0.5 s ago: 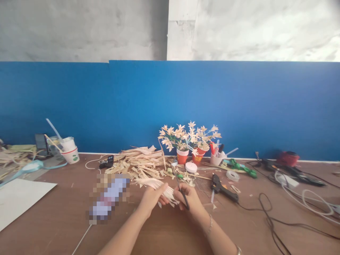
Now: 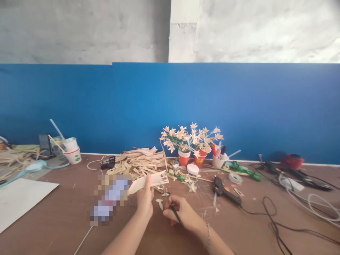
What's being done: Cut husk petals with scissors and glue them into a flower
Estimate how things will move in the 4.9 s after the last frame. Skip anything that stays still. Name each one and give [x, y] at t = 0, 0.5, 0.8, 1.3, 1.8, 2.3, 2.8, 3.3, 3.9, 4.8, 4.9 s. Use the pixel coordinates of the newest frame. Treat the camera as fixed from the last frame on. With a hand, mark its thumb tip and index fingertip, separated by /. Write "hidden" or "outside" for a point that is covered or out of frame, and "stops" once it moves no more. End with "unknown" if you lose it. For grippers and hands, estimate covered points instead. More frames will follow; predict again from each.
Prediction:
pale dried corn husk: [149, 181] [152, 186] [151, 184] [154, 184] [157, 184] [156, 185] [158, 185] [153, 182] [153, 189] [156, 183] [154, 182]
black-handled scissors: [173, 208] [171, 202] [173, 201] [182, 191] [182, 194] [181, 195] [181, 194] [182, 192] [172, 201] [177, 199] [177, 199]
left hand: [150, 174]/[148, 192] [157, 179]/[156, 201] [160, 178]/[159, 195] [163, 180]/[163, 187] [167, 184]/[164, 195] [170, 192]/[168, 192] [171, 188]/[168, 193] [161, 179]/[156, 187] [163, 183]/[165, 189] [166, 182]/[163, 186] [163, 179]/[160, 183]
right hand: [162, 214]/[168, 210] [162, 201]/[168, 205] [163, 200]/[168, 203] [174, 189]/[174, 191] [173, 193]/[175, 198] [171, 194]/[175, 195] [173, 191]/[175, 195] [174, 191]/[175, 194] [161, 199]/[165, 205] [167, 197]/[171, 199] [166, 199]/[169, 202]

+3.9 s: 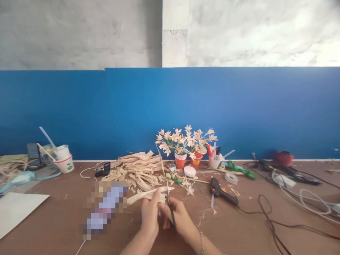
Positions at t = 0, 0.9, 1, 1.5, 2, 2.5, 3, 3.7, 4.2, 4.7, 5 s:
pale dried corn husk: [149, 194] [153, 188] [151, 187] [150, 187] [149, 187] [148, 185] [149, 184] [151, 186] stops
black-handled scissors: [170, 205] [175, 203] [174, 204] [171, 208] [171, 208] [172, 210] [172, 211] [172, 215] stops
left hand: [160, 187]/[162, 194] [163, 186]/[160, 190] [159, 184]/[157, 187] [158, 183]/[156, 185] [158, 182]/[156, 185] [158, 182]/[154, 189] [157, 182]/[155, 189] [157, 185]/[158, 186] stops
right hand: [159, 205]/[163, 211] [164, 202]/[169, 204] [164, 205]/[167, 207] [161, 210]/[164, 214] [162, 209]/[165, 215] [161, 212]/[166, 218] [162, 215]/[167, 219] [164, 223]/[169, 226] [165, 225]/[171, 228] stops

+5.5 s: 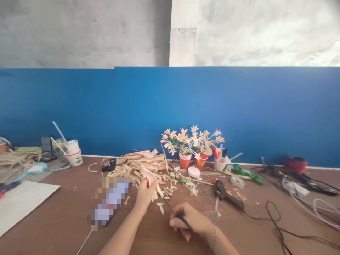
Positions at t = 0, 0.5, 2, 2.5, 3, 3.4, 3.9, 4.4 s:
black-handled scissors: [176, 214] [176, 214] [177, 213] [176, 211] [176, 211] [180, 206] [181, 209] [181, 209]
right hand: [169, 224]/[174, 228] [169, 225]/[173, 227] [169, 220]/[173, 221] [168, 218]/[172, 220] [166, 217]/[171, 219] [175, 216]/[176, 219] [178, 219]/[179, 222] [178, 220]/[181, 223]

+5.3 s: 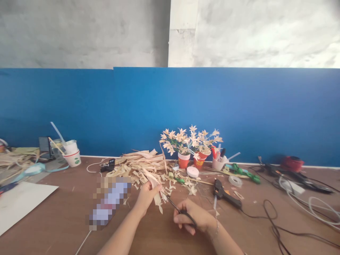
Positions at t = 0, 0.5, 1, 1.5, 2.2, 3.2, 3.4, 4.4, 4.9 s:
pale dried corn husk: [153, 183] [144, 180] [148, 181] [156, 188] [152, 186] stops
black-handled scissors: [178, 210] [179, 212] [181, 202] [179, 200] [179, 199] [174, 208] stops
left hand: [162, 186]/[160, 184] [152, 178]/[151, 180] [156, 180]/[155, 181] [168, 188]/[167, 191] [161, 182]/[161, 182] [161, 182]/[160, 183] [161, 182]/[160, 182] [161, 181]/[161, 185] [161, 182]/[160, 186]
right hand: [174, 221]/[177, 224] [176, 218]/[177, 226] [176, 204]/[177, 212] [169, 198]/[172, 204] [170, 201]/[173, 206] [165, 211]/[170, 216] [166, 211]/[170, 215] [167, 215]/[172, 219] [168, 218]/[173, 221]

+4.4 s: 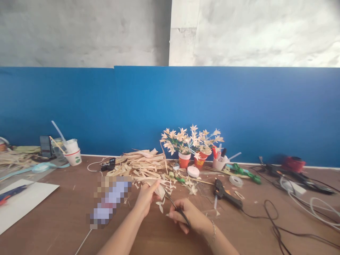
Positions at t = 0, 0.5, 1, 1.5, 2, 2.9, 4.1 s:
left hand: [161, 180]/[161, 184] [161, 181]/[161, 186] [162, 182]/[162, 187] [163, 182]/[163, 187] [164, 185]/[163, 193] [161, 182]/[162, 185] [161, 180]/[161, 182]
right hand: [168, 215]/[172, 218] [169, 217]/[173, 220] [169, 217]/[173, 221] [169, 218]/[172, 221] [171, 224]/[174, 227] [173, 227]/[174, 229] [170, 220]/[173, 222]

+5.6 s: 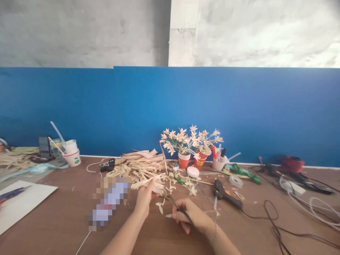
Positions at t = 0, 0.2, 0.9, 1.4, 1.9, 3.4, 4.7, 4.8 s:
pale dried corn husk: [149, 183] [151, 185] [158, 190] [150, 182] [152, 184] hidden [141, 181] [141, 181]
black-handled scissors: [178, 208] [181, 197] [181, 198] [178, 212] [178, 212] [180, 200] [178, 202] [177, 201]
left hand: [157, 178]/[156, 179] [161, 181]/[161, 182] [167, 185]/[169, 187] [160, 182]/[160, 189] [163, 185]/[161, 192] unknown
right hand: [170, 215]/[175, 217] [172, 198]/[175, 204] [172, 197]/[175, 203] [174, 222]/[174, 225] [174, 223]/[175, 226] [179, 203]/[178, 199] [179, 212]/[178, 197] [180, 210]/[177, 198]

